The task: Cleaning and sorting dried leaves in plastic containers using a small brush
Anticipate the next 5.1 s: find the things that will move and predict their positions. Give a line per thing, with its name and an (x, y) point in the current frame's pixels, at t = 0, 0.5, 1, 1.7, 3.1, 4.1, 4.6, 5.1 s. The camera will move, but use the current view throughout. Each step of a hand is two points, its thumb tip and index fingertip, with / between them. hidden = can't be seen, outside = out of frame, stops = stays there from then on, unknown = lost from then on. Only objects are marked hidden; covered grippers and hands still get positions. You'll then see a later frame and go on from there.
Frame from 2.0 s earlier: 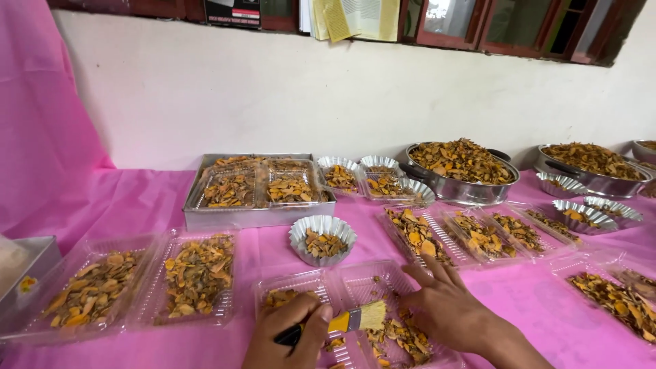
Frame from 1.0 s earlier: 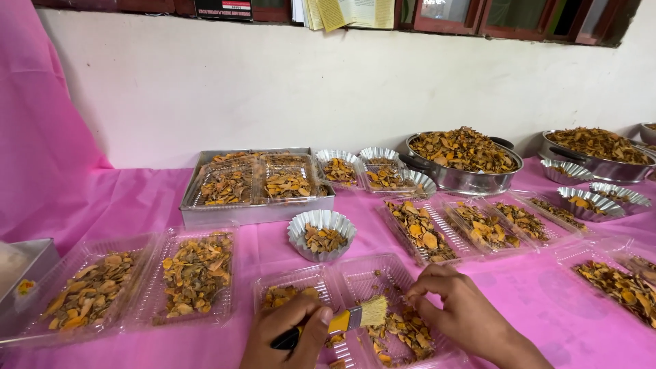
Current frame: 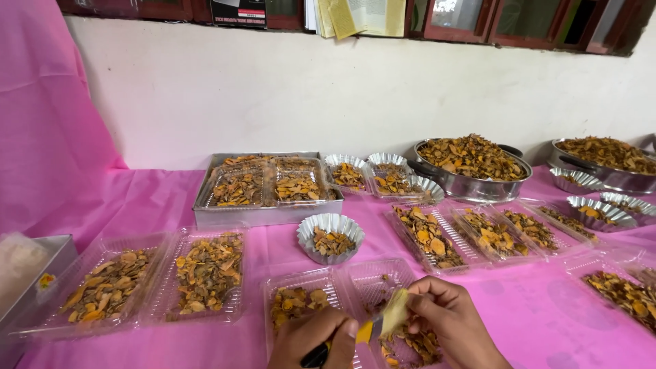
small yellow paintbrush with black handle tip: (364, 332) (351, 336) (348, 317) (340, 310) (345, 314) (354, 325) (367, 323) (375, 334)
dried orange-brown slice: (411, 300) (409, 298) (412, 286) hidden hidden hidden hidden hidden
left hand: (352, 322)/(350, 347) (340, 314)/(334, 343) (322, 290)/(334, 317) (330, 298)/(322, 324) (335, 304)/(322, 331) (345, 317)/(342, 337) (362, 332)/(356, 331) (363, 341)/(359, 352)
right hand: (406, 298)/(405, 304) (413, 301)/(409, 304) (410, 291)/(410, 304) (424, 319)/(394, 311) (385, 320)/(397, 321) (411, 302)/(399, 283) (416, 293)/(409, 281) (411, 295)/(405, 286)

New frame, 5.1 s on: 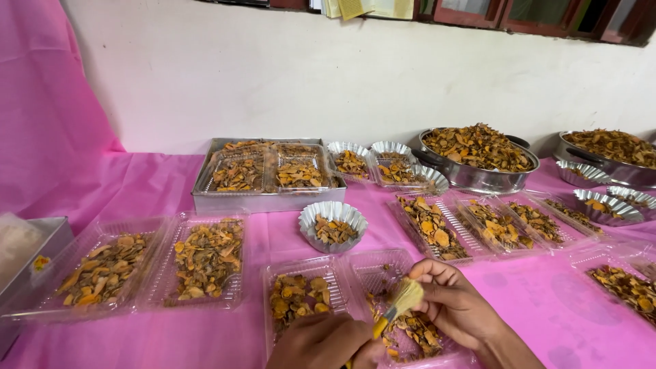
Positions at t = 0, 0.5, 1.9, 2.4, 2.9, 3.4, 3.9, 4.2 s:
small yellow paintbrush with black handle tip: (380, 326) (370, 310) (372, 302) (363, 312) (354, 307) (354, 308) (358, 310) (360, 314)
left hand: (368, 333)/(363, 345) (362, 321)/(359, 330) (353, 319)/(355, 331) (352, 319)/(345, 334) (345, 312)/(340, 325) (336, 308)/(340, 330) (345, 315)/(344, 326) (348, 316)/(345, 329)
right hand: (415, 285)/(409, 277) (418, 286)/(415, 267) (416, 279)/(414, 268) (385, 229)/(384, 230) (424, 290)/(415, 292) (385, 331)/(371, 325) (397, 308)/(389, 305) (398, 308)/(393, 304)

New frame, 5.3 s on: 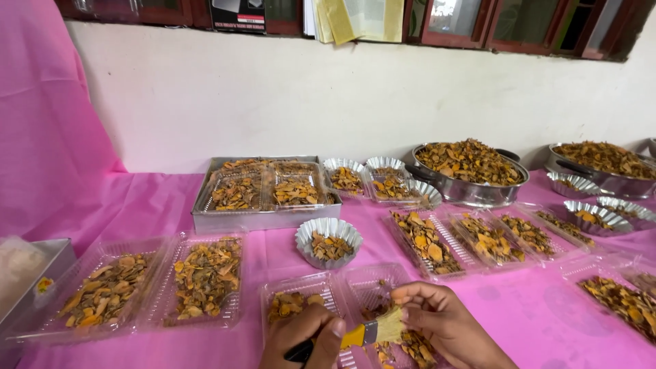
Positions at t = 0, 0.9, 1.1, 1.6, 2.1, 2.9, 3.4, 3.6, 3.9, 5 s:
small yellow paintbrush with black handle tip: (354, 336) (346, 322) (348, 316) (343, 314) (356, 321) (358, 337) (336, 314) (337, 317) (342, 323) (354, 329)
left hand: (341, 319)/(334, 349) (330, 312)/(339, 338) (326, 308)/(338, 327) (320, 306)/(333, 327) (340, 317)/(343, 338) (350, 331)/(349, 350) (322, 312)/(331, 323) (322, 312)/(331, 328) (327, 317)/(329, 337) (342, 313)/(338, 344)
right hand: (401, 315)/(393, 296) (402, 315)/(396, 299) (402, 313)/(398, 298) (400, 311)/(396, 282) (406, 307)/(400, 292) (356, 245)/(358, 239) (391, 327)/(376, 325) (403, 332)/(373, 329) (394, 338)/(379, 336) (401, 297)/(393, 301)

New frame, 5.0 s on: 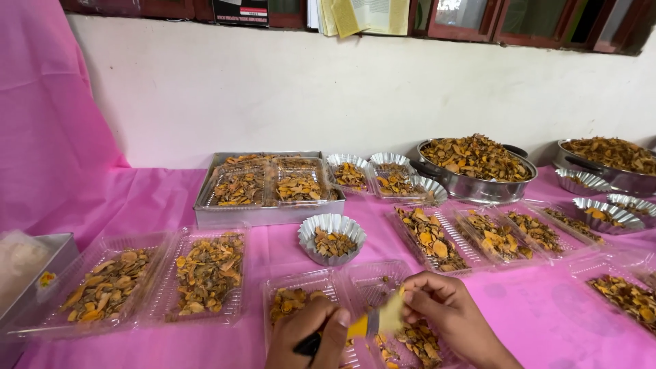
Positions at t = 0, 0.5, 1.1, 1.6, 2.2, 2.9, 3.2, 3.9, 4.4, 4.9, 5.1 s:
small yellow paintbrush with black handle tip: (357, 328) (353, 330) (337, 314) (350, 321) (347, 321) (355, 327) (356, 315) (362, 325) (336, 307) (342, 310) (346, 311)
dried orange-brown slice: (402, 293) (405, 303) (349, 235) hidden hidden hidden hidden hidden hidden hidden hidden
left hand: (345, 312)/(341, 343) (341, 311)/(342, 342) (325, 303)/(331, 322) (335, 315)/(332, 342) (327, 308)/(340, 325) (339, 315)/(342, 341) (340, 312)/(346, 334) (343, 324)/(352, 331) (321, 307)/(332, 320) (324, 309)/(331, 313) (330, 308)/(336, 328)
right hand: (405, 295)/(397, 299) (406, 306)/(400, 308) (351, 232)/(348, 240) (407, 294)/(401, 294) (417, 302)/(409, 287) (414, 303)/(410, 289) (410, 303)/(407, 292) (407, 299)/(410, 290) (370, 229)/(384, 253) (373, 326)/(389, 332) (375, 333)/(403, 337)

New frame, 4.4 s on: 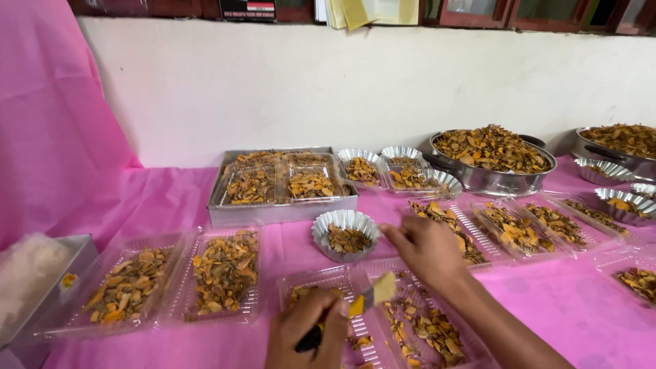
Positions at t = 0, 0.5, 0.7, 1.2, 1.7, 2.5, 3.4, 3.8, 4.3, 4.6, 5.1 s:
small yellow paintbrush with black handle tip: (355, 306) (361, 310) (365, 311) (370, 318) (373, 331) (375, 341) (362, 320) (374, 339) (367, 341) (354, 319) (362, 328)
left hand: (340, 307)/(351, 320) (343, 309)/(349, 313) (349, 308)/(356, 329) (355, 317)/(362, 337) (356, 315)/(357, 338) (360, 325)/(355, 348) (337, 326)/(340, 326) (356, 329)/(367, 341) (347, 335)/(349, 353) (338, 312)/(344, 323) (347, 323)/(348, 343)
right hand: (386, 226)/(400, 250) (390, 324)/(407, 330) (393, 331)/(422, 335) (411, 308)/(403, 285) (426, 297)/(422, 288) (430, 296)/(421, 287) (430, 311)/(426, 303) (428, 301)/(422, 299) (371, 237)/(367, 217) (441, 299)/(417, 317) (412, 328)/(417, 333)

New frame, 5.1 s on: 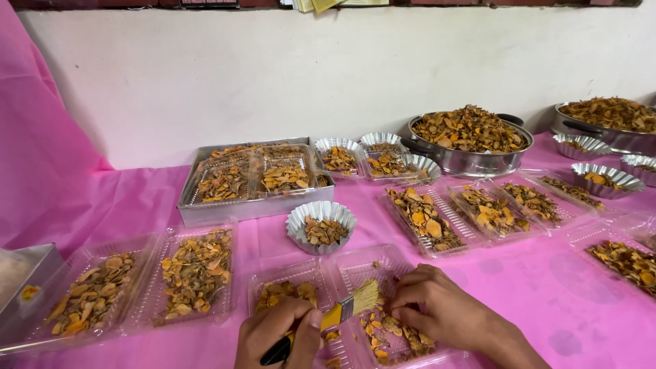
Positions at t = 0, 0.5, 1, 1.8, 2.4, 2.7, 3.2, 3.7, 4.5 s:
small yellow paintbrush with black handle tip: (330, 319) (335, 323) (352, 318) (355, 310) (346, 322) (343, 318) (344, 318) stops
dried orange-brown slice: hidden hidden (397, 287) (401, 274) (382, 261) hidden hidden hidden hidden
left hand: (315, 315)/(317, 335) (322, 319)/(321, 336) (336, 324)/(341, 332) (344, 321)/(347, 325) (336, 312)/(323, 341) (333, 315)/(327, 335) (337, 314)/(328, 333) (337, 317)/(328, 334) (336, 323)/(331, 342)
right hand: (388, 314)/(393, 318) (392, 326)/(386, 324) (397, 289)/(387, 295) (402, 276)/(387, 277) (388, 259)/(386, 275) (342, 224)/(340, 205) (429, 332)/(395, 312) (409, 322)/(405, 327) (403, 307)/(398, 308)

